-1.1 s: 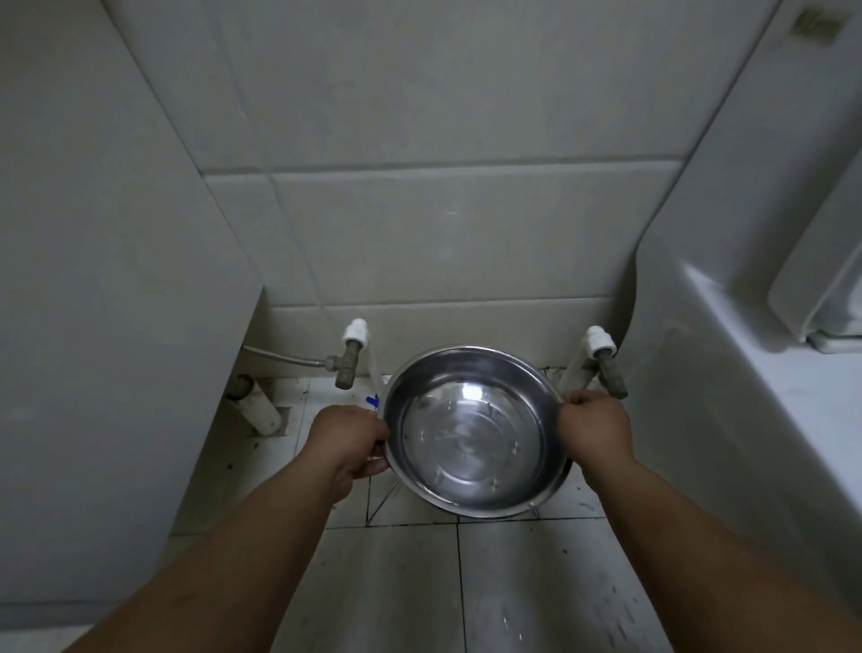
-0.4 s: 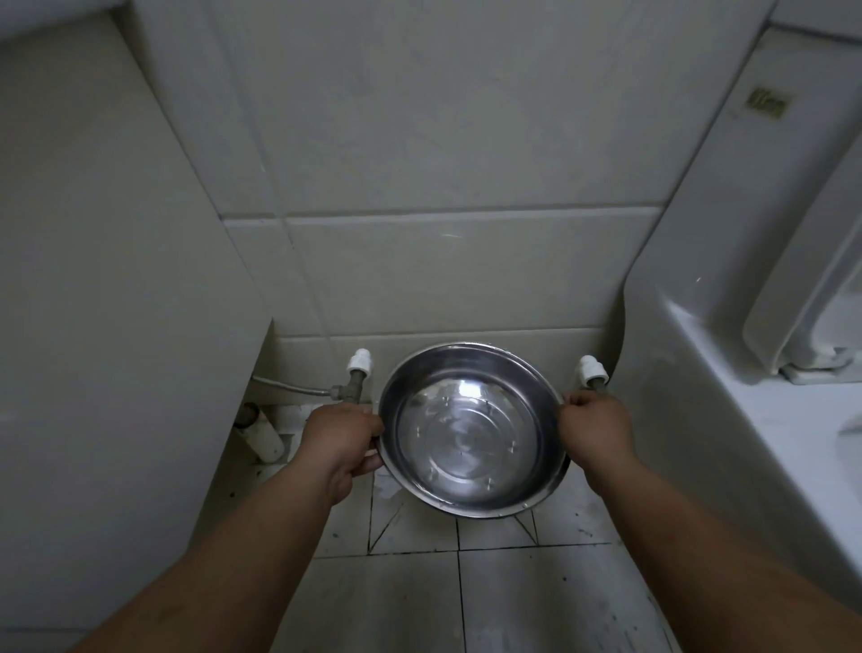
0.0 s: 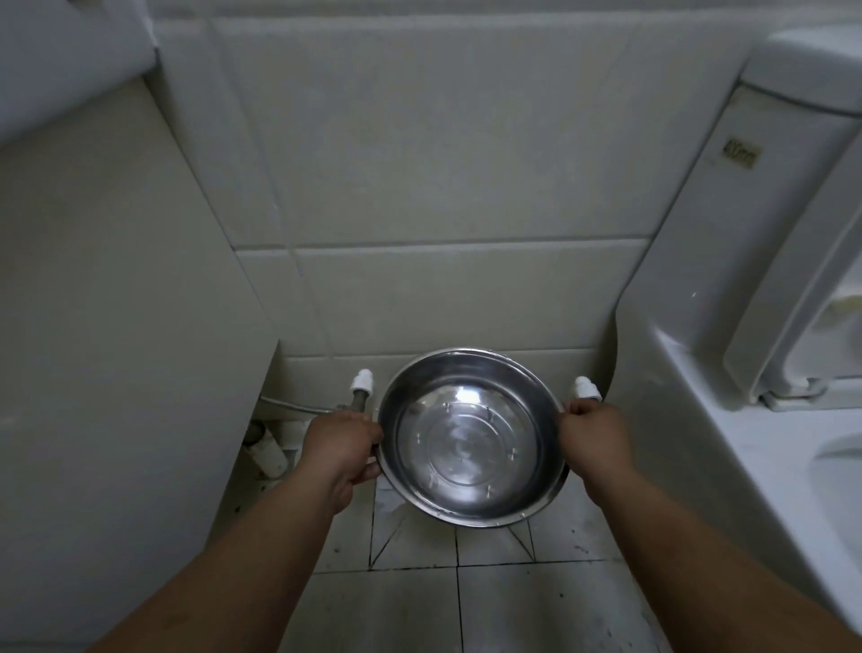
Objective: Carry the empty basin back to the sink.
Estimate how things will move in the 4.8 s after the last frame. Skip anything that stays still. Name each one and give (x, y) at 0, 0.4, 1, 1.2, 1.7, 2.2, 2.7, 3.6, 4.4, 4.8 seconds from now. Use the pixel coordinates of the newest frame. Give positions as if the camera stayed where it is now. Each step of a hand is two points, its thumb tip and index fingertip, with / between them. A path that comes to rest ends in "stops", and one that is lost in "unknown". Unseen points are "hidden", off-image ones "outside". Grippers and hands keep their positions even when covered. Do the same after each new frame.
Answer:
stainless steel basin: (471, 438) (481, 446) (546, 364) (624, 241) hidden hidden hidden hidden hidden hidden
left hand: (377, 441)/(383, 425) (373, 453)/(382, 443) (362, 367)/(383, 348) (295, 243)/(348, 222) unknown
right hand: (568, 424)/(557, 430) (585, 434)/(572, 436) (724, 346)/(711, 355) outside/(850, 245) unknown

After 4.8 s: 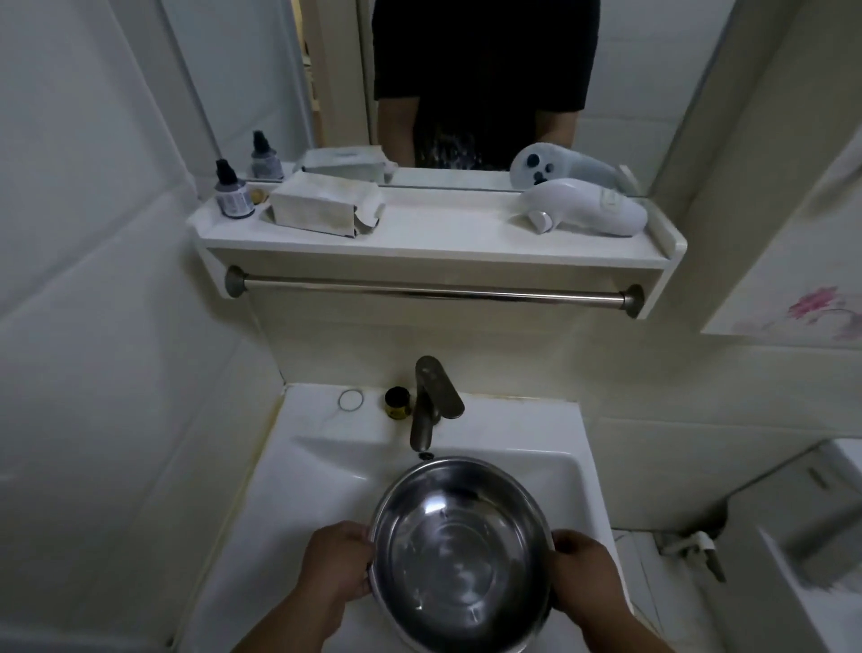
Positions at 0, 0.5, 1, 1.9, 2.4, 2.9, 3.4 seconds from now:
stainless steel basin: (461, 556) (433, 553) (417, 545) (418, 551) (417, 554) (415, 553) (410, 549)
left hand: (375, 559)/(386, 547) (353, 561)/(367, 547) (340, 558)/(354, 547) (341, 564)/(350, 561) stops
right hand: (537, 552)/(532, 558) (508, 552)/(496, 550) (492, 548)/(478, 545) (491, 548)/(477, 548) (489, 552)/(475, 552) (487, 552)/(478, 543) (480, 547)/(473, 536)

